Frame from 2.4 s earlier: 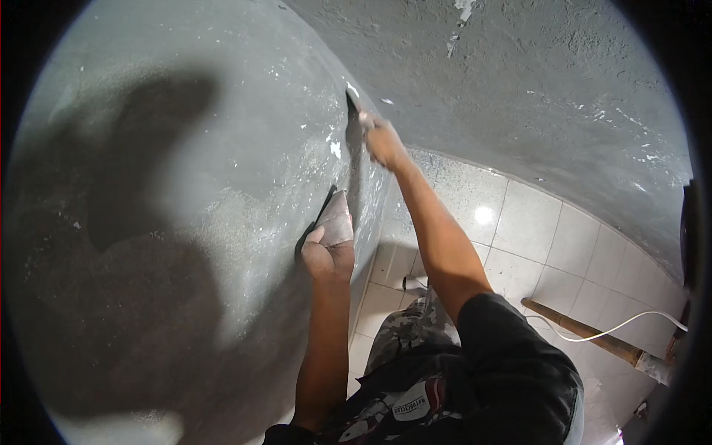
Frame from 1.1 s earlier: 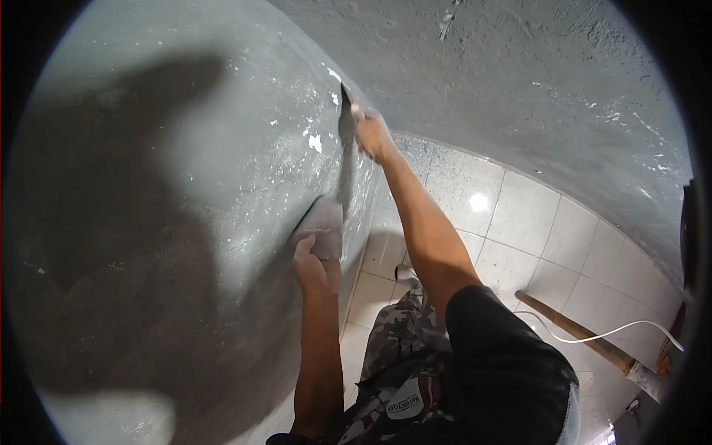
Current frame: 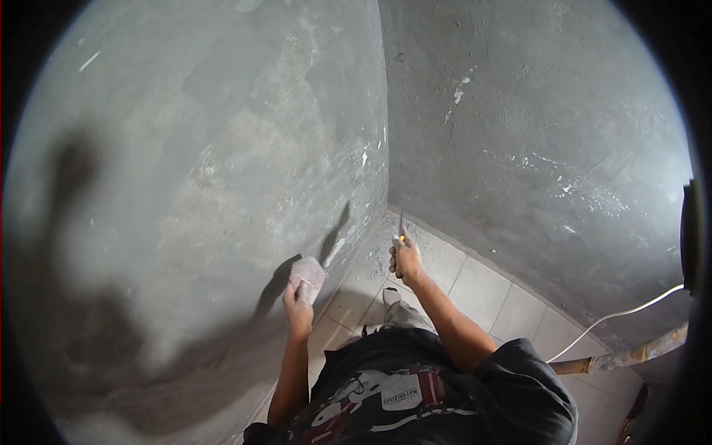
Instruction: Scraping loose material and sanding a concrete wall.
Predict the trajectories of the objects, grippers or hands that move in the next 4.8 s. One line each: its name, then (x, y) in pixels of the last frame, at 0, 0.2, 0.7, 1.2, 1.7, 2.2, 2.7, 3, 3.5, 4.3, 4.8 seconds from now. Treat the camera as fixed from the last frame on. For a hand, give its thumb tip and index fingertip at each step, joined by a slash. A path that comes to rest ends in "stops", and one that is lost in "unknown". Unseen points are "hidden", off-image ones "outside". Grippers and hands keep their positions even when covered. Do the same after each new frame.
metal putty knife: (400, 233) (403, 247) (341, 207) (375, 142) (384, 141) (372, 149) (352, 164) (372, 134) (351, 156) (364, 128) (376, 106)
folded sandpaper sheet: (307, 277) (264, 291) (226, 233) (276, 215) (286, 209) (278, 215) (282, 214) (282, 212) (286, 206) (284, 209) (292, 206)
left hand: (300, 285)/(302, 279) (268, 310)/(262, 299) (247, 269)/(242, 240) (271, 239)/(283, 217) (283, 234)/(293, 212) (270, 242)/(284, 216) (276, 238)/(288, 216) (278, 239)/(291, 214) (281, 236)/(295, 210) (279, 235)/(293, 211) (288, 230)/(298, 208)
right hand: (390, 240)/(400, 228) (394, 252)/(402, 240) (339, 215)/(343, 204) (370, 148)/(373, 145) (379, 148)/(374, 156) (373, 152)/(371, 153) (357, 163)/(357, 158) (375, 137)/(373, 138) (353, 158)/(358, 146) (368, 133)/(367, 131) (377, 113)/(377, 112)

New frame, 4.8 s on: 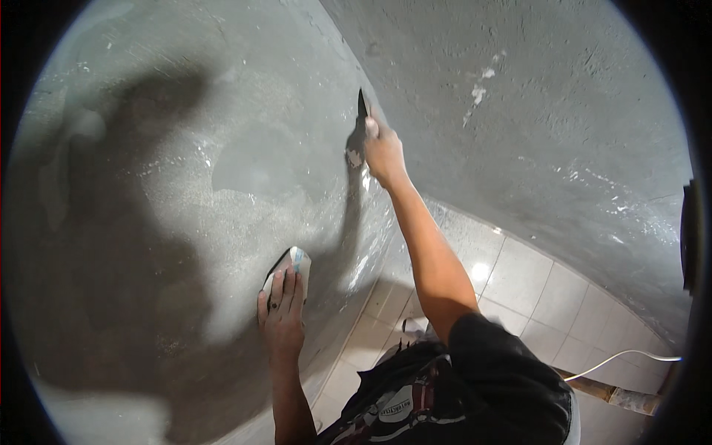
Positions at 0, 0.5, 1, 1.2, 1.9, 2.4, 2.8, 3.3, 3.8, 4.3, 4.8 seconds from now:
metal putty knife: (365, 112) (366, 101) (363, 102) (352, 122) (374, 115) (374, 117) (376, 116) (378, 119) (374, 117) (378, 117) (387, 125)
right hand: (367, 125)/(369, 117) (363, 114)/(367, 108) (361, 122)/(365, 112) (360, 123)/(365, 112) (371, 127)/(368, 128) (376, 125)/(381, 113) (370, 127)/(378, 110) (368, 129)/(379, 114) (370, 127)/(377, 111) (366, 126)/(380, 114) (377, 140)/(396, 116)

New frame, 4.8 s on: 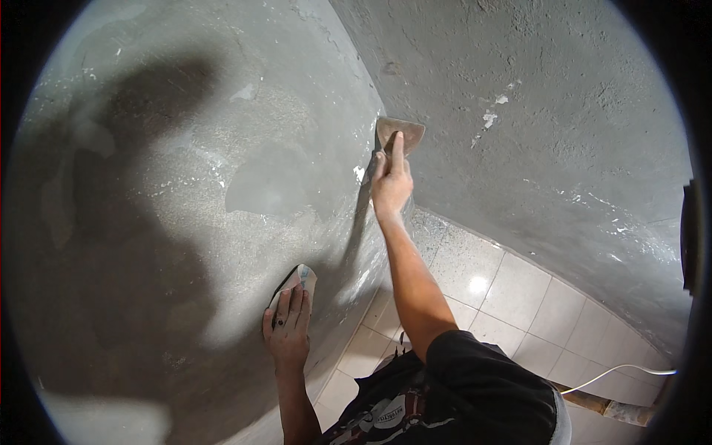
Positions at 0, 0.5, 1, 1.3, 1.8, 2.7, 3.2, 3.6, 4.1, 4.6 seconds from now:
metal putty knife: (397, 142) (405, 108) (405, 107) (403, 107) (405, 123) (400, 112) (405, 109) (408, 115) stops
right hand: (386, 157)/(407, 134) (413, 132)/(424, 104) (411, 126)/(426, 118) (414, 127)/(423, 114) (416, 142)/(428, 129) (381, 118)/(387, 127) (383, 118)/(387, 126) (381, 117)/(380, 123) (384, 115)/(386, 126) (385, 122)/(389, 126)

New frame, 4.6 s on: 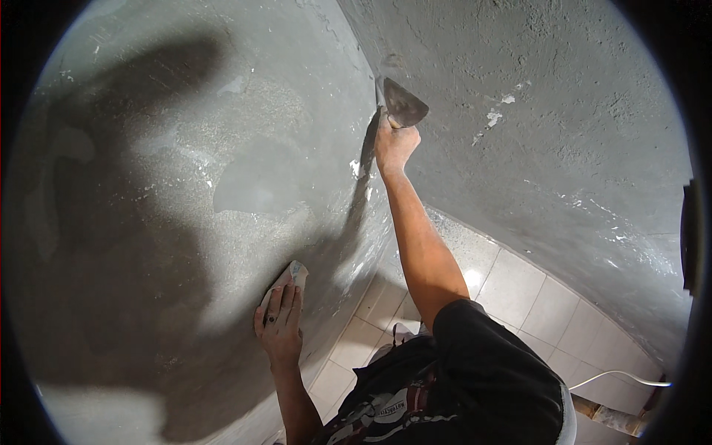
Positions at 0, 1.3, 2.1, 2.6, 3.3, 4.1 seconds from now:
metal putty knife: (402, 109) (396, 110) (359, 151) (371, 126) (379, 122) (376, 113)
right hand: (384, 115)/(388, 119) (382, 108)/(383, 121) (362, 164)/(368, 137) (379, 130)/(380, 116) (378, 129)/(381, 112) (373, 127)/(374, 112)

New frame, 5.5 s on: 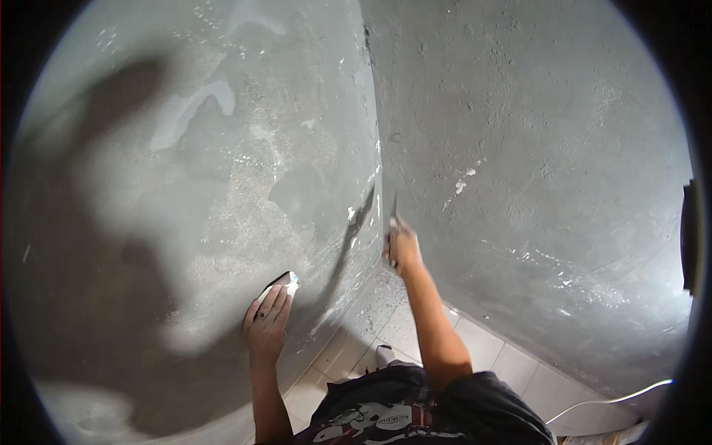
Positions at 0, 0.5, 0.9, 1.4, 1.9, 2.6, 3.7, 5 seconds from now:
metal putty knife: (395, 217) (320, 274) (310, 284) (367, 212) (374, 206) (375, 212) (359, 210) (347, 231)
folded sandpaper sheet: (279, 289) (279, 300) (274, 337) (293, 323) (314, 307) (314, 329) (297, 354) (279, 396)
left hand: (275, 313)/(285, 299) (278, 332)/(289, 311) (273, 360)/(272, 340) (287, 332)/(291, 323) (305, 315)/(307, 305) (307, 335)/(309, 325) (289, 357)/(289, 345) (272, 402)/(270, 390)
right hand: (388, 213)/(384, 207) (321, 291)/(327, 271) (306, 304)/(315, 285) (364, 223)/(369, 210) (372, 214)/(376, 205) (372, 218)/(379, 209) (354, 225)/(358, 214) (332, 248)/(341, 235)

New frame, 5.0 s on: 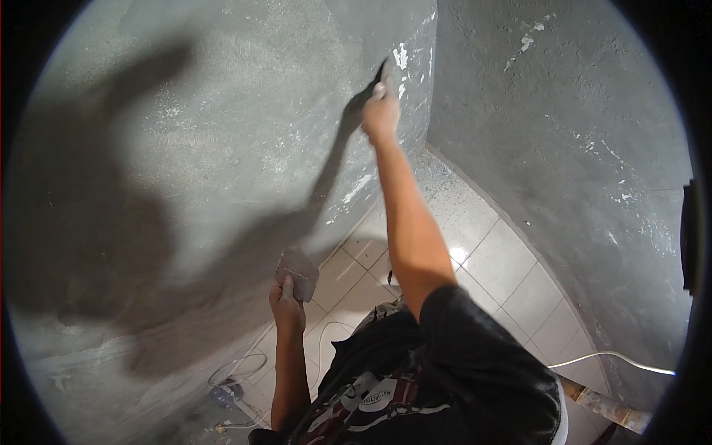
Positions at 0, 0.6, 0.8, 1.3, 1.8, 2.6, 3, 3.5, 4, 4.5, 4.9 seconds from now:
metal putty knife: (386, 79) (348, 124) (390, 92) (408, 87) (422, 87) (353, 130) (343, 144) (378, 122) (397, 110) (426, 104) (397, 123)
folded sandpaper sheet: (297, 274) (300, 270) (303, 260) (324, 236) (340, 206) (318, 251) (298, 273) (319, 265) (350, 194) (367, 193) (349, 195)
left hand: (288, 281)/(287, 267) (289, 269)/(291, 257) (294, 262)/(296, 250) (315, 239)/(317, 229) (331, 205)/(331, 197) (308, 252)/(306, 240) (292, 272)/(290, 259) (311, 265)/(310, 254) (342, 192)/(343, 184) (355, 190)/(358, 183) (339, 193)/(339, 186)
right hand: (369, 94)/(378, 84) (351, 134)/(352, 118) (385, 102)/(393, 92) (405, 95)/(409, 92) (413, 98)/(408, 103) (351, 140)/(355, 134) (348, 148)/(350, 138) (376, 130)/(378, 122) (398, 115)/(396, 116) (422, 114)/(421, 111) (388, 128)/(387, 125)

